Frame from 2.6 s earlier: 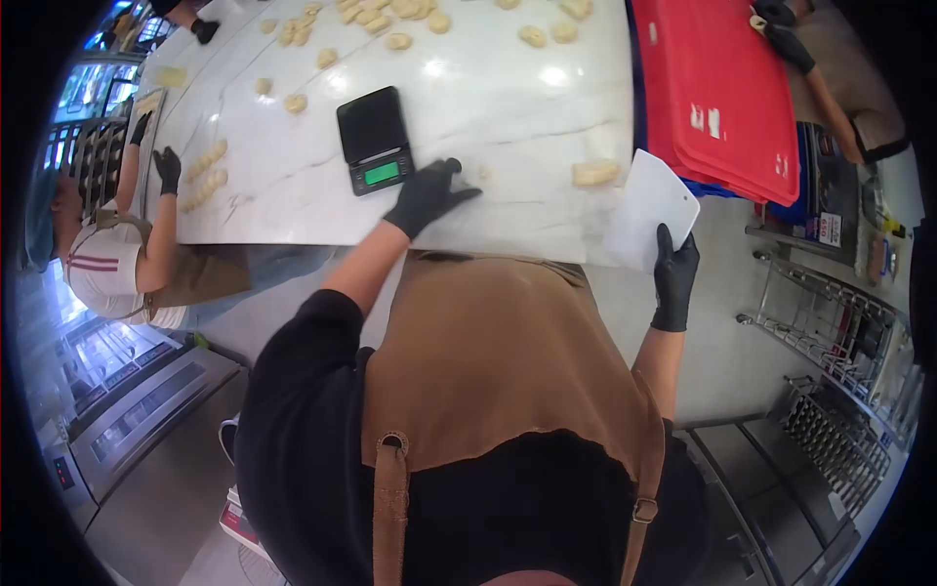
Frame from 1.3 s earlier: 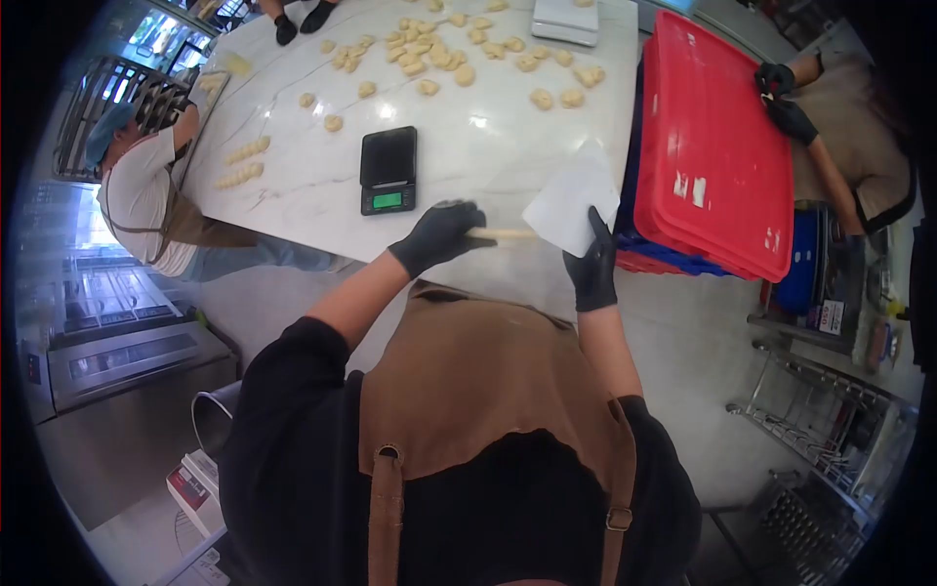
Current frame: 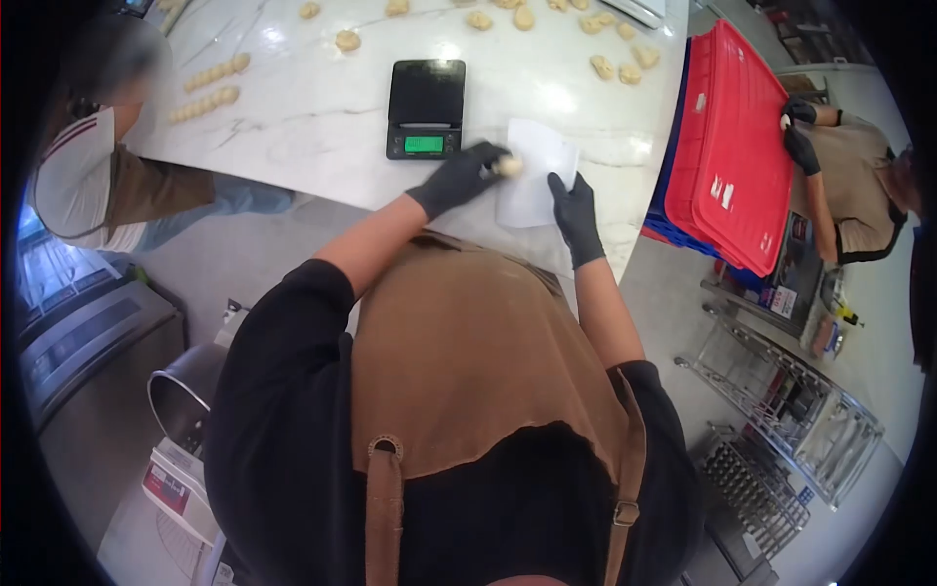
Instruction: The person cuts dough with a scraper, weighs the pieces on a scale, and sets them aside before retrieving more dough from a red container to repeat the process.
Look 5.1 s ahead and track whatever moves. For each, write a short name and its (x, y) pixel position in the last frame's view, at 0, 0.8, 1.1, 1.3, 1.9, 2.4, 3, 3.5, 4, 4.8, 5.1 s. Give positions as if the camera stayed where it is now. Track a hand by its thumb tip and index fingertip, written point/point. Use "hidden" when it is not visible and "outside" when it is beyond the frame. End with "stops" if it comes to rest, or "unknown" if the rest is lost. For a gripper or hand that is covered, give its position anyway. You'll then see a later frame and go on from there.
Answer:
white plastic dough scraper: (537, 173) (653, 235) (658, 239) (645, 212) (569, 159) (621, 210) (617, 223) (620, 222) (557, 191) (521, 179) (525, 167)
small dough lump: (508, 166) (442, 79) (442, 79) (442, 79) (442, 79) (442, 79) (454, 69) (230, 12) (332, 70) (499, 202) (451, 135)
left hand: (496, 171)/(501, 148) (581, 201)/(582, 180) (593, 232)/(603, 189) (569, 210)/(577, 170) (535, 157)/(540, 149) (378, 59)/(387, 38) (453, 74)/(454, 62) (219, 1)/outside (530, 190)/(530, 175) (507, 202)/(516, 189) (487, 173)/(495, 163)
right hand: (555, 175)/(555, 169) (672, 248)/(674, 236) (675, 249)/(678, 236) (653, 226)/(655, 219) (582, 157)/(589, 158) (640, 218)/(642, 210) (634, 236)/(637, 227) (635, 236)/(639, 232) (568, 210)/(574, 208) (529, 221)/(530, 207) (544, 187)/(548, 177)

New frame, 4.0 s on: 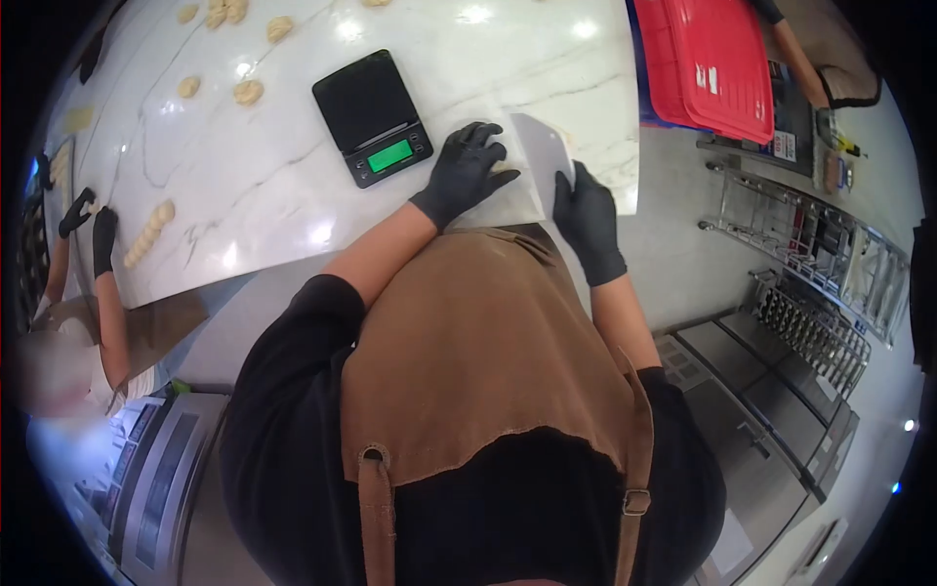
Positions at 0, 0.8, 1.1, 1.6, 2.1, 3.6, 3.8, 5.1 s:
white plastic dough scraper: (540, 158) (496, 158) (495, 148) (606, 149) (616, 199) (775, 153) (770, 138) (813, 120)
red container lid: (713, 56) (713, 56) (713, 56) (713, 56) (713, 56) (774, 65) (770, 65) (793, 74)
short dough piece: (544, 133) (544, 133) (544, 133) (544, 133) (560, 138) (500, 100) stops
small dough lump: (237, 156) (482, 179) (404, 140) (257, 86) (262, 69) stops
left hand: (510, 167)/(503, 151) (490, 185)/(493, 167) (458, 172)/(462, 159) (290, 69)/(278, 59) (565, 151)/(562, 120) (703, 93)/(680, 93) (706, 95)/(686, 94) (708, 29)/(698, 24)
right hand: (560, 176)/(565, 168) (523, 200)/(518, 184) (524, 161)/(524, 148) (624, 165)/(623, 153) (636, 207)/(629, 196) (783, 165)/(779, 152) (779, 155)/(774, 141) (811, 131)/(805, 112)

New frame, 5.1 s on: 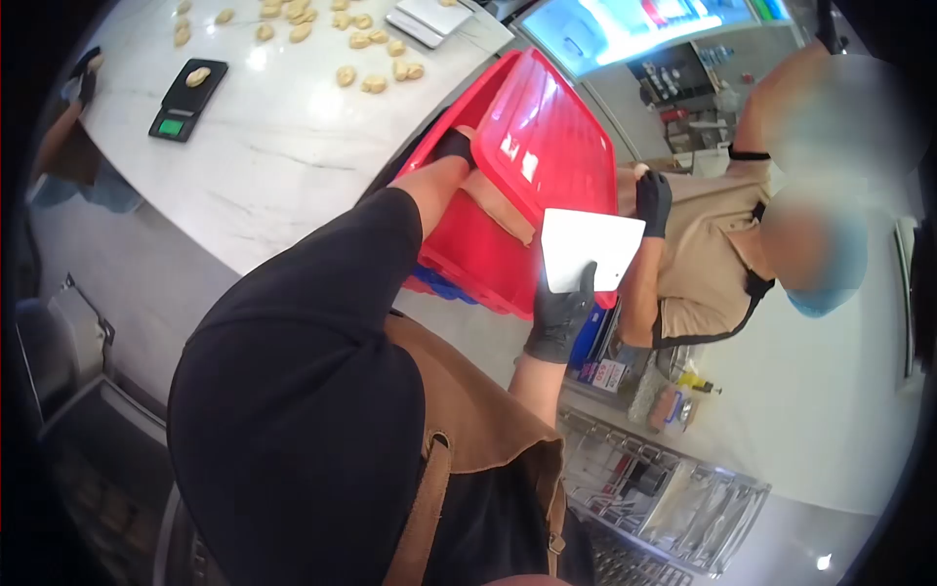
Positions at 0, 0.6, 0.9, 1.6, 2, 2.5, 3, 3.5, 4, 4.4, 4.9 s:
white plastic dough scraper: (590, 249) (620, 242) (612, 245) (587, 250) (574, 252) (547, 249) (543, 253) (497, 304) (371, 199) (309, 118) (321, 99)
red container lid: (546, 154) (571, 159) (569, 163) (559, 168) (555, 171) (547, 171) (544, 175) (536, 183) (538, 174) stops
large dough slab: hidden (475, 237) (508, 206) (357, 147) (326, 137) (317, 133) (317, 133) (317, 133) (311, 133) (283, 122) (268, 121)
left hand: (495, 148)/(491, 146) (480, 219)/(498, 221) (460, 165)/(494, 157) unknown
right hand: (578, 259)/(582, 243) (600, 254)/(608, 237) (611, 261)/(610, 244) unknown

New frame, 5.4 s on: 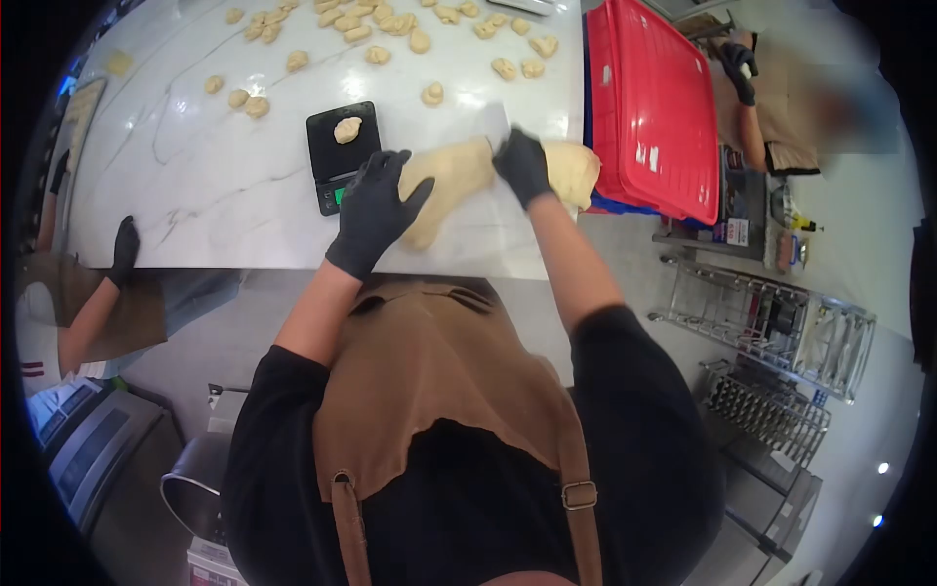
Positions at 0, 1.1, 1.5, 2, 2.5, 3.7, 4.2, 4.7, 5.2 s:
white plastic dough scraper: (496, 132) (632, 247) (614, 189) (521, 130) outside (452, 169) (570, 152) (539, 161) (470, 141)
short dough piece: (347, 130) (347, 130) (347, 130) (347, 130) (347, 130) (347, 130) (347, 130) (400, 169) (455, 213)
large dough slab: (447, 179) (427, 210) (427, 210) (427, 210) (427, 210) (396, 204) (490, 134) stops
thick dough chunk: (571, 173) (608, 216) (570, 225) (458, 148) outside outside hidden hidden hidden
left hand: (425, 180)/(408, 154) (602, 221)/(584, 211) (576, 247)/(577, 217) (445, 143)/(435, 103) unknown
right hand: (498, 148)/(507, 140) (632, 256)/(614, 242) (624, 201)/(595, 180) (544, 129)/(528, 113) outside (475, 160)/(457, 161) (597, 163)/(583, 149) (567, 174)/(557, 159) (496, 140)/(487, 137)

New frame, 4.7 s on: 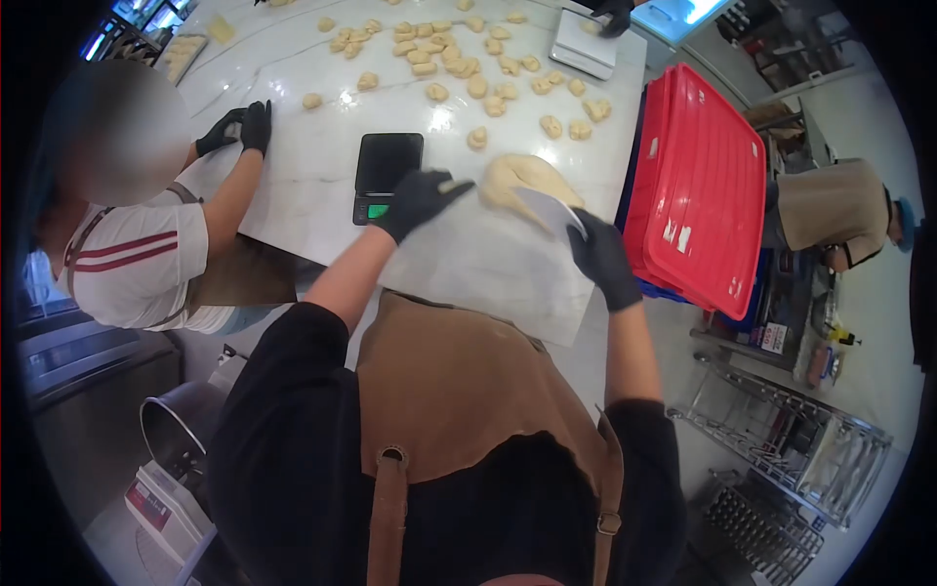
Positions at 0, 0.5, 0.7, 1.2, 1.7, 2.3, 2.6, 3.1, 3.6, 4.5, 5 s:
white plastic dough scraper: (549, 211) (495, 181) (498, 180) (489, 195) (537, 212) (548, 243) (488, 198) (504, 179) (514, 259) (478, 258) (513, 234)
short dough piece: (426, 195) (465, 247) (456, 246) hidden hidden hidden hidden hidden hidden hidden hidden
narrow dough strip: hidden hidden hidden hidden (520, 224) (499, 239) (496, 234) (476, 270) (464, 243) stops
small dough lump: hidden hidden hidden hidden hidden hidden hidden hidden hidden (434, 250) (351, 157)
left hand: (463, 189)/(449, 184) (475, 251)/(469, 238) (472, 247)/(462, 234) (461, 254)/(450, 228) (484, 221)/(481, 197) (465, 221)/(465, 201) (457, 220)/(452, 197) (471, 270)/(471, 235) (439, 261)/(441, 222) (449, 268)/(451, 256) (404, 167)/(400, 151)
right hand: (574, 229)/(568, 212) (518, 185)/(511, 181) (521, 180)/(519, 178) (515, 201)/(516, 190) (564, 224)/(560, 219) (556, 236)/(559, 230) (508, 198)/(514, 196) (504, 183)/(512, 170) (522, 260)/(524, 250) (489, 255)/(493, 245) (515, 232)/(524, 227)

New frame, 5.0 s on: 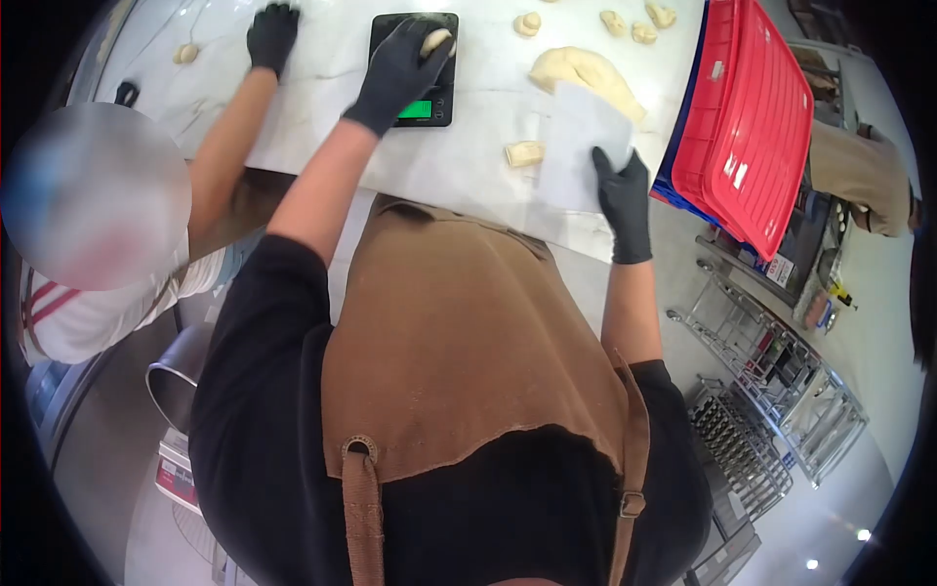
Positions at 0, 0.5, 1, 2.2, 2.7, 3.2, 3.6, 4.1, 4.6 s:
white plastic dough scraper: (586, 146) (536, 87) (541, 109) (521, 186) (490, 141) (589, 179) (602, 185) (610, 181) (621, 180)
small dough lump: (435, 41) (432, 61) stops
small dough scrap: hidden (516, 163) (507, 168) (494, 173) (491, 165) (440, 103) (479, 149) hidden hidden
left hand: (450, 54)/(445, 34) (511, 181)/(511, 166) (512, 190)/(495, 170) (507, 186)/(501, 168) (480, 176)/(485, 153) (448, 116)/(446, 92) (488, 132)/(470, 134) (383, 16)/(370, 5) (420, 0)/outside
right hand: (592, 146)/(597, 139) (557, 90)/(563, 81) (553, 113)/(555, 100) (547, 190)/(548, 182) (519, 151)/(520, 142) (602, 186)/(603, 173) (615, 194)/(616, 182) (623, 190)/(623, 179) (634, 191)/(636, 179)

